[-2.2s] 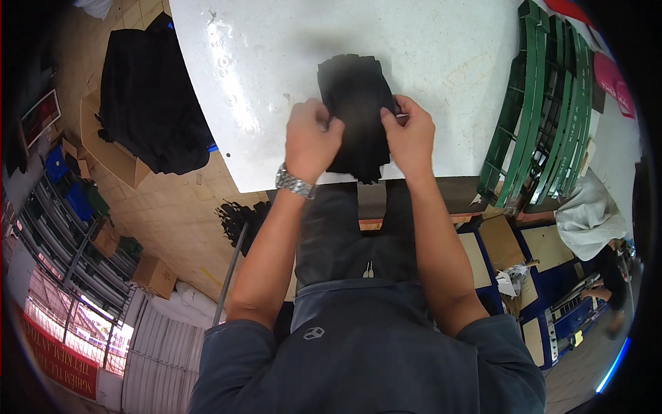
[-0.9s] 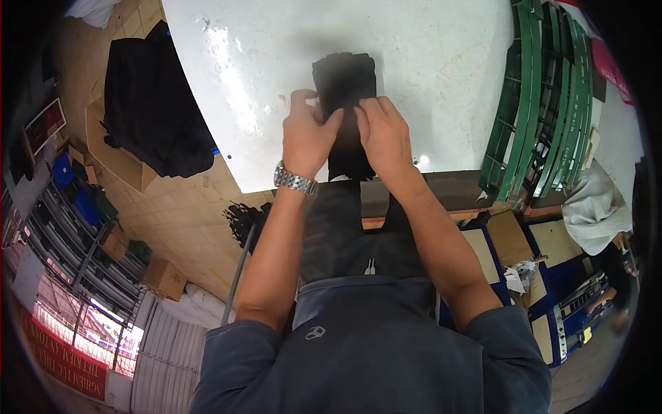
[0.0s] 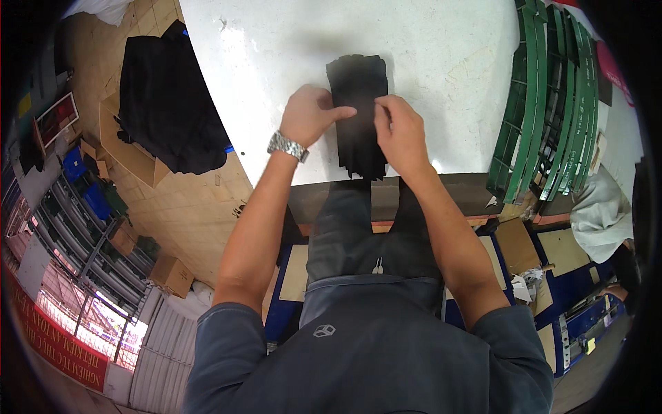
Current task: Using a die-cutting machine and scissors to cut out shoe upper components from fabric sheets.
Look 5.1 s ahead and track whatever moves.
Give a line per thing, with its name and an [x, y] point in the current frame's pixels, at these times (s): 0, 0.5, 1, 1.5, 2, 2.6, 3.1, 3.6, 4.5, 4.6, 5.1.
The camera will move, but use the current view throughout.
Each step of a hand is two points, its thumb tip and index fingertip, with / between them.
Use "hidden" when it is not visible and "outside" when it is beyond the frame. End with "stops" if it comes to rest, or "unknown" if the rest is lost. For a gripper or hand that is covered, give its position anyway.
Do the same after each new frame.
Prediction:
stack of black fabric pieces: [359, 114] [365, 112] [371, 118] [384, 119] [376, 117] [321, 138] [343, 164] [431, 307] [450, 345] [450, 346] [434, 386]
rubber band: hidden hidden hidden hidden outside outside hidden hidden outside outside [429, 413]
left hand: [351, 117]/[327, 111] [369, 108]/[342, 96] [366, 120]/[361, 92] [390, 134]/[378, 93] [394, 145]/[392, 112] [334, 151]/[342, 137] [362, 199]/[366, 140] [426, 329]/[449, 284] [426, 347]/[445, 345] [429, 349]/[448, 342] [419, 390]/[442, 378]
right hand: [373, 110]/[379, 99] [379, 104]/[390, 97] [371, 119]/[380, 97] [375, 108]/[389, 85] [358, 105]/[381, 86] outside [398, 167]/[396, 156] [473, 386]/[529, 347] outside [405, 409]/outside [423, 405]/[448, 407]

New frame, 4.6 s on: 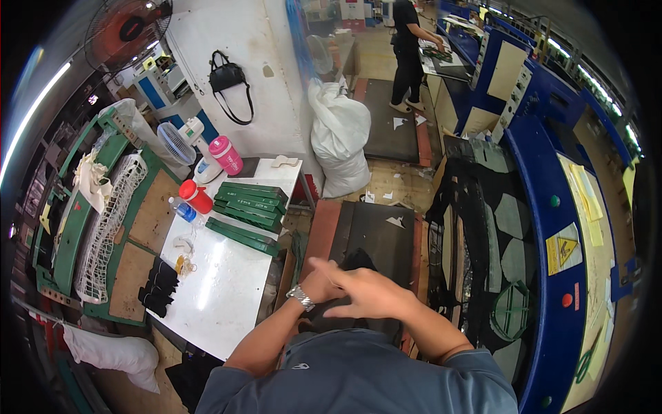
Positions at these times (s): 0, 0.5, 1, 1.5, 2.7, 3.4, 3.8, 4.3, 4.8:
stack of black fabric pieces: [350, 271] [315, 285] [304, 269] [294, 256] [319, 255] [331, 267] [306, 272] [230, 273] [162, 286]
rubber band: [331, 286] [324, 284] [304, 284] [325, 259] [356, 220] [322, 269] [304, 260] [221, 267] hidden
left hand: [343, 294]/[336, 276] [328, 301]/[331, 277] [319, 274]/[311, 250] [308, 262]/[300, 242] [310, 252]/[327, 235] [338, 284]/[331, 266] [287, 267]/[298, 261] [223, 276]/[228, 270] [157, 285]/[161, 283]
right hand: [335, 317]/[316, 258] [344, 294]/[337, 257] [331, 328]/[310, 293] [363, 261]/[367, 224] [470, 253]/[400, 178] [353, 257]/[354, 219] [315, 237]/[313, 235] [251, 241]/[256, 243] [291, 286]/[300, 285]

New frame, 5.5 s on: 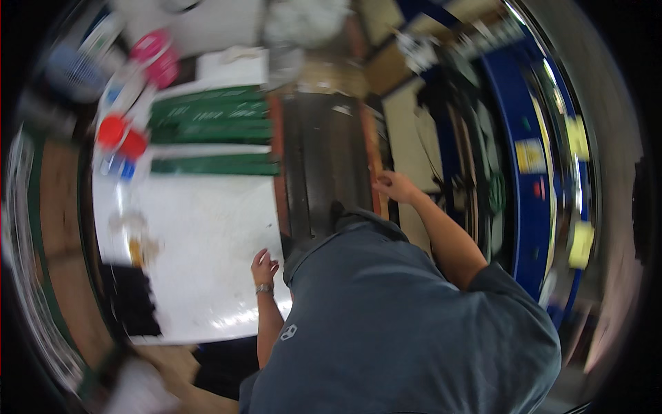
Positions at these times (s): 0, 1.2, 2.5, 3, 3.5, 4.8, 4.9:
green cutting die: [495, 193] [495, 193] [495, 193] [495, 193] [495, 193] [520, 193] [529, 191]
green cutting die: hidden [499, 280] [490, 292] [489, 287] [495, 276] [562, 248] [561, 248]
black fabric sheet with cutouts: [471, 166] [487, 228] [465, 150] [457, 149] [444, 213] stops
left hand: [266, 253]/[265, 248] [470, 189]/[476, 185] [478, 174]/[475, 169] [471, 174]/[470, 171] [469, 167]/[466, 165] [501, 200]/[512, 192] [511, 200]/[521, 191]
right hand: [375, 187]/[380, 179] [472, 253]/[473, 253] [490, 293]/[491, 295] [489, 289]/[488, 292] [485, 277]/[489, 279] [555, 250]/[557, 251] [553, 249]/[556, 251]

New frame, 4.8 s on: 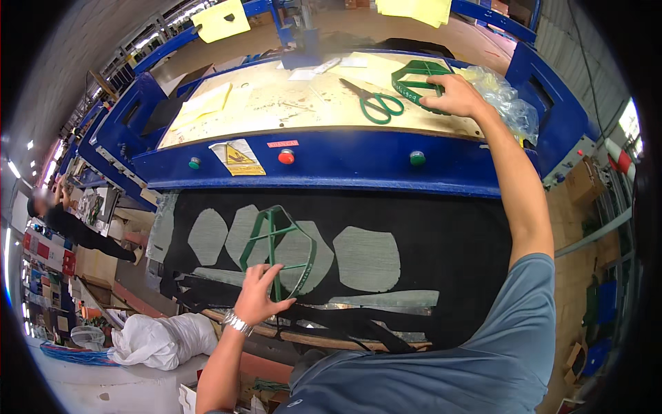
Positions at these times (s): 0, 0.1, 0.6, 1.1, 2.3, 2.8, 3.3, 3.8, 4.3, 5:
green cutting die: [279, 252] [269, 244] [382, 70] [422, 98] hidden hidden hidden hidden hidden hidden
green cutting die: [422, 85] [424, 83] [445, 93] hidden hidden hidden hidden hidden hidden hidden
green-handled scissors: [372, 100] [372, 100] [372, 100] [372, 100] hidden [407, 396] [363, 410] [427, 392] [413, 368] [368, 413]
black fabric sheet with cutouts: [341, 285] [341, 285] [341, 285] [341, 285] [341, 285] [341, 285] [353, 280] [388, 331] [385, 319] [374, 308]
left hand: [291, 301]/[281, 265] [285, 297]/[273, 259] [397, 116]/[381, 70] [449, 106]/[437, 75] [233, 310]/[238, 303] [303, 367]/[316, 364] [383, 358]/[389, 326] outside outside/[371, 412] [393, 397]/[390, 386]
right hand: [426, 101]/[431, 81] [423, 100]/[429, 81] [441, 190]/[449, 168] [434, 304]/[441, 294] unknown

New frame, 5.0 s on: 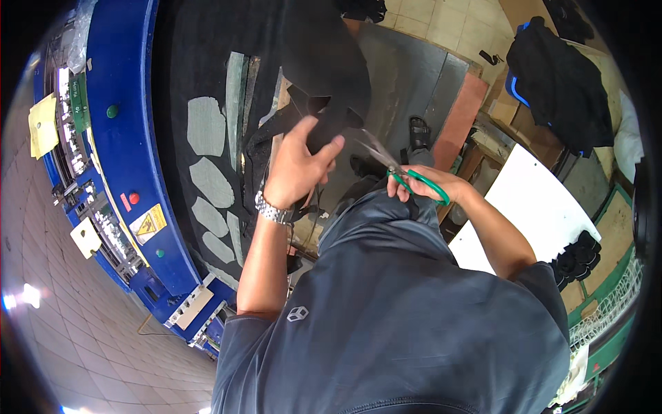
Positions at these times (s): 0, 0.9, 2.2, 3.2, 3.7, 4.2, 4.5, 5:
green-handled scissors: [401, 173] [383, 125] [361, 92] [357, 96] [334, 75] [365, 113] [407, 134] [382, 170]
black fabric sheet with cutouts: [264, 119] [255, 140] [253, 136] [248, 147] [250, 153] [251, 158] [260, 158] [261, 160]
left hand: [343, 140]/[331, 135] [355, 182]/[342, 187] [310, 115]/[286, 102] [333, 175]/[314, 157] [328, 190]/[330, 190] [297, 221]/[310, 212] [289, 216]/[303, 217] [303, 208]/[315, 206]
right hand: [410, 175]/[394, 186] [380, 129]/[400, 150] [352, 104]/[380, 113] [351, 98]/[378, 114] [327, 82]/[360, 92] [367, 108]/[384, 133] [405, 132]/[419, 154] [378, 162]/[396, 190]

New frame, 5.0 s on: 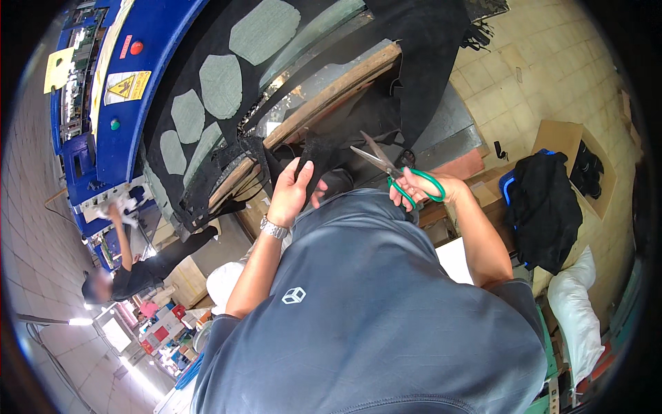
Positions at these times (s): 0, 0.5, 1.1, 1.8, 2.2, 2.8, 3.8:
green-handled scissors: [397, 175] [406, 153] [394, 166] [390, 154] [391, 153] [400, 178] [330, 171]
black fabric sheet with cutouts: [279, 95] [278, 97] [279, 99] [285, 96] [282, 97] [275, 96] [256, 108]
left hand: [311, 162]/[319, 167] [310, 163]/[316, 172] [294, 160]/[302, 168] [298, 156]/[307, 163] [298, 159]/[306, 166] [307, 168]/[313, 173] [301, 216]/[306, 196]
right hand: [402, 167]/[394, 198] [404, 157]/[416, 174] [393, 180]/[413, 179] [376, 158]/[397, 156] [390, 157]/[399, 158] [406, 180]/[395, 196] [327, 168]/[344, 191]

